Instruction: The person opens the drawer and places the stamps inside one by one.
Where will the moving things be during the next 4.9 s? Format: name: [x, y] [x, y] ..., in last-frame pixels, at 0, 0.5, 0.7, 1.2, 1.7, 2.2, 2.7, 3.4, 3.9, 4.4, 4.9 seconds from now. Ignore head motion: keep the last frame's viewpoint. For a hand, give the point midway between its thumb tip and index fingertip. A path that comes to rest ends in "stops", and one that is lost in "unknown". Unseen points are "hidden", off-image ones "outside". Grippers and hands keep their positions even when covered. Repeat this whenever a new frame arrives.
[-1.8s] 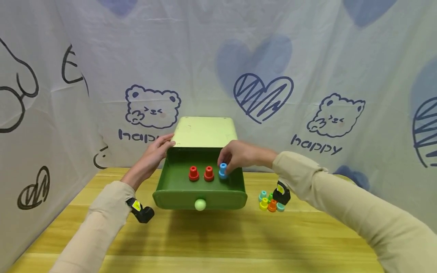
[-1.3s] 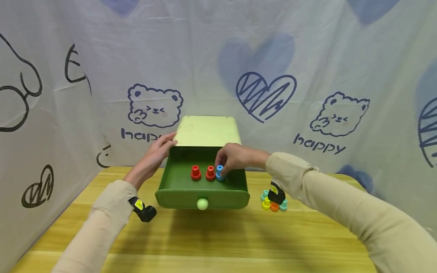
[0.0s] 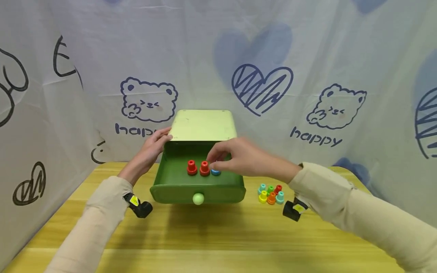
green drawer with round knob: [199, 185] [199, 185] [199, 185] [199, 185] [200, 177] [200, 161] [202, 152] stops
right hand: [209, 166] [200, 202] [199, 206] [200, 209] [199, 195] [199, 173] [200, 160] [200, 155] [204, 165] [204, 177] [204, 178]

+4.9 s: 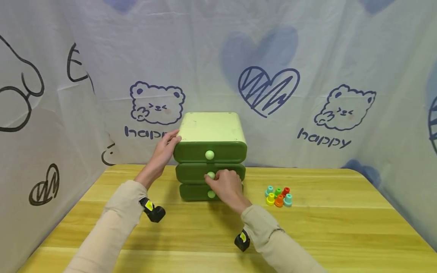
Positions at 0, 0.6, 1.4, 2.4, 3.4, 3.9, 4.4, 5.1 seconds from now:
green drawer with round knob: [210, 172] [211, 178] [210, 187] [210, 195] stops
right hand: [211, 179] [210, 187] [208, 199] [207, 210] [231, 198] [267, 180] [283, 185] [284, 194]

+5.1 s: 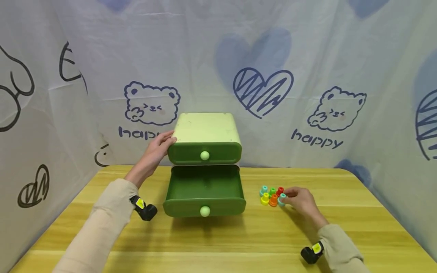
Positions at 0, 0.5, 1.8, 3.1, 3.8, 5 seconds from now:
turquoise stamp: [282, 200] [282, 200] [264, 186] [233, 177] [218, 186] [212, 188]
right hand: [278, 194] [277, 195] [258, 181] [228, 173] [215, 183] [212, 183]

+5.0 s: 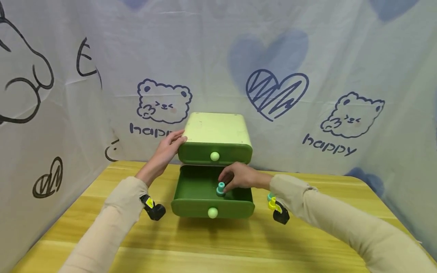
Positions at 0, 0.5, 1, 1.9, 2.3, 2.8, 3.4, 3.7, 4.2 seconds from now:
orange stamp: [282, 206] [282, 206] [282, 206] [282, 206] [282, 207] [282, 207] [286, 201] [282, 195] [271, 189]
right hand: [220, 184] [237, 171] [266, 169] [278, 198] [277, 201] [277, 203] [280, 196] [276, 190] [267, 184]

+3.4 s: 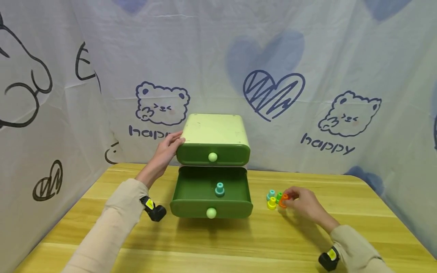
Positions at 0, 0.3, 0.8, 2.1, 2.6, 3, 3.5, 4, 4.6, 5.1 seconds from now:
orange stamp: [284, 201] [280, 195] [269, 188] [244, 178] [235, 186] [228, 188] [224, 188] stops
right hand: [278, 196] [274, 190] [265, 184] [239, 175] [231, 182] [226, 185] [222, 185] [222, 185] [229, 174] [243, 170]

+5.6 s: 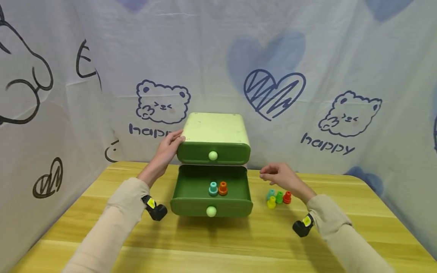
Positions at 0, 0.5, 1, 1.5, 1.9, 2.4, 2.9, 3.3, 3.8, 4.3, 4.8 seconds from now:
yellow stamp: [272, 202] [272, 202] [272, 203] [271, 204] [271, 204] [268, 202] [266, 194] [265, 182] [261, 173] [253, 174] [241, 181]
right hand: [257, 173] [268, 186] [269, 196] [268, 198] [267, 198] [264, 194] [261, 188] [261, 177] [257, 169] [247, 171] [238, 177]

